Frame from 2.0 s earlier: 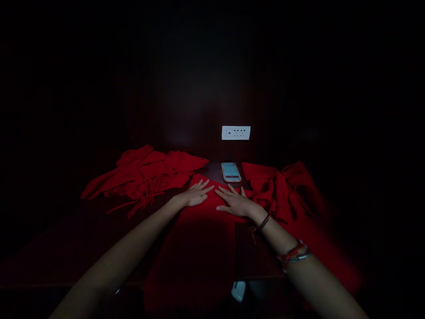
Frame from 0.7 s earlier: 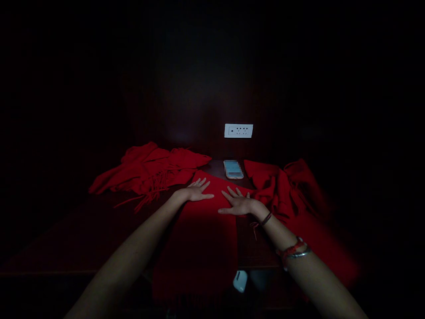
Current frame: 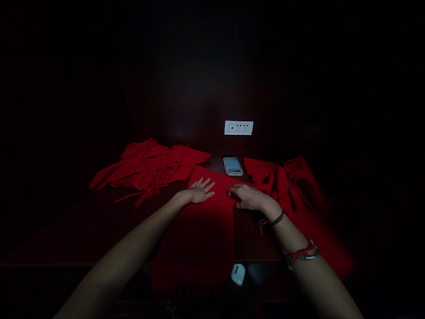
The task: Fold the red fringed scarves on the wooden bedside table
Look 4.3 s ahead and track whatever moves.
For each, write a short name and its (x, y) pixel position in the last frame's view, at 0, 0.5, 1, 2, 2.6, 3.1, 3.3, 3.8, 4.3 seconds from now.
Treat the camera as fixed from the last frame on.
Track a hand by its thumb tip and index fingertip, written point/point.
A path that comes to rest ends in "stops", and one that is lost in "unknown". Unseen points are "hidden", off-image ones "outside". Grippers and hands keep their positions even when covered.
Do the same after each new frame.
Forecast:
right hand: (237, 205)/(230, 198) (237, 201)/(233, 200) (232, 195)/(227, 194) (207, 184)/(211, 177) (209, 193)/(216, 183) (202, 197)/(215, 185) (219, 202)/(228, 190) (208, 190)/(216, 181) unknown

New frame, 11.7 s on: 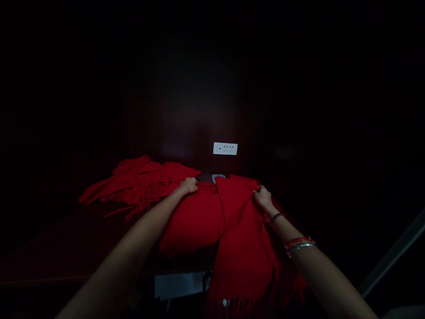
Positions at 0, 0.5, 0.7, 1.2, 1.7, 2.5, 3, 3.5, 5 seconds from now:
red fringed scarf: (232, 226) (224, 231) (227, 229) (209, 232) (214, 227) (211, 228) (210, 227) hidden (212, 227)
left hand: (197, 188)/(198, 186) (161, 182)/(160, 165) (198, 215)/(197, 202) (184, 212)/(184, 203) (205, 199)/(197, 192) (192, 198)/(187, 194) (195, 194)/(188, 189) (204, 209)/(190, 193) (197, 199)/(196, 192)
right hand: (254, 192)/(255, 191) (238, 191)/(240, 190) (240, 193)/(241, 191) (223, 195)/(225, 193) (216, 192)/(217, 186) (209, 194)/(212, 194) (199, 185)/(202, 186) unknown

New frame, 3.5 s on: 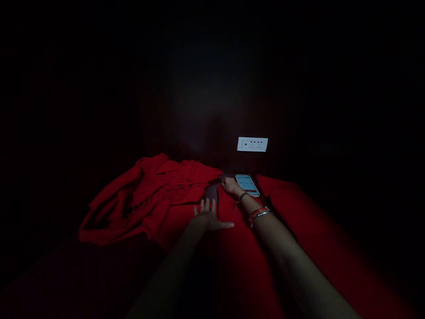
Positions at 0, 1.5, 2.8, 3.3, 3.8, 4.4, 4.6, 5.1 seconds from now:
red fringed scarf: hidden (242, 246) (246, 252) stops
left hand: (232, 223)/(213, 199) (221, 208)/(220, 198) (227, 216)/(217, 199) (229, 232)/(214, 202) (223, 213)/(221, 202) (226, 212)/(218, 199) (229, 216)/(221, 204) (226, 213)/(219, 199)

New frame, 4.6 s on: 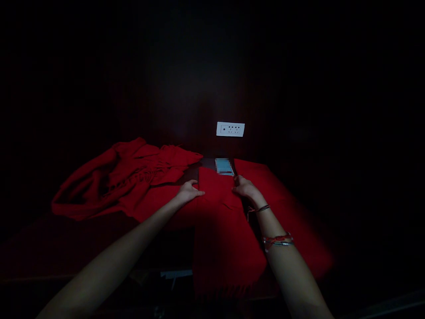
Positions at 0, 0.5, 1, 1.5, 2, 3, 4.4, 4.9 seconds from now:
left hand: (205, 192)/(199, 183) (202, 190)/(198, 179) (210, 187)/(205, 180) (207, 187)/(202, 178) (201, 187)/(198, 178) (204, 201)/(190, 184) (205, 202)/(190, 184) unknown
right hand: (233, 190)/(235, 181) (233, 189)/(234, 174) (234, 181)/(237, 171) (228, 189)/(232, 181) (212, 201)/(217, 189) (208, 171)/(210, 170) (209, 162)/(209, 161) (210, 165)/(210, 160)

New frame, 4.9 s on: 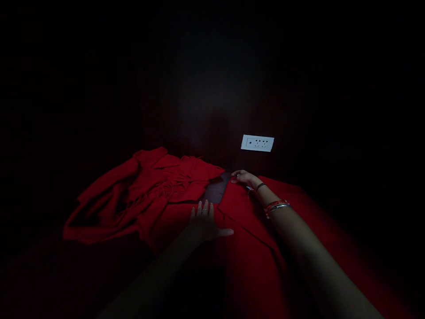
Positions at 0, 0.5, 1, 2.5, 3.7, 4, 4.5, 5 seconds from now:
red fringed scarf: (244, 244) (245, 243) (245, 245) (255, 269) (247, 261) (244, 257) (246, 265) (246, 265)
right hand: (234, 183)/(232, 176) (226, 182)/(223, 177) (219, 190)/(216, 185) (282, 246)/(271, 230) (226, 203)/(219, 202) (227, 190)/(224, 190) (226, 205)/(225, 193) (239, 223)/(234, 209)

